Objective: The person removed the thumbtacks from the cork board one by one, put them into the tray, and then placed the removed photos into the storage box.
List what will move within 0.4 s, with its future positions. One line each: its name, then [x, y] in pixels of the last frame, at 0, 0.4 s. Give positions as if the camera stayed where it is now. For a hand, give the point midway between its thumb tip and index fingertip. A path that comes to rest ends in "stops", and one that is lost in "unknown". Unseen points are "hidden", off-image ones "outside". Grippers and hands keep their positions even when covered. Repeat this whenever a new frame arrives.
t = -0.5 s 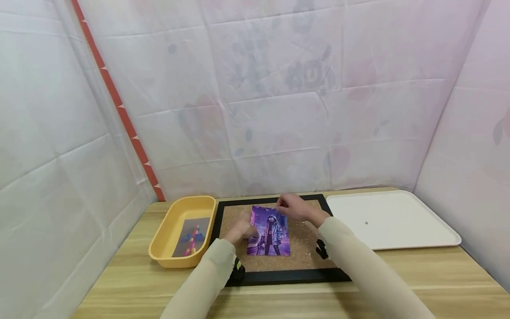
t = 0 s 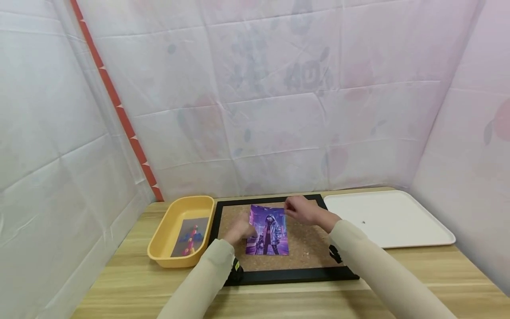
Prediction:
right hand: [290, 214] [304, 213]

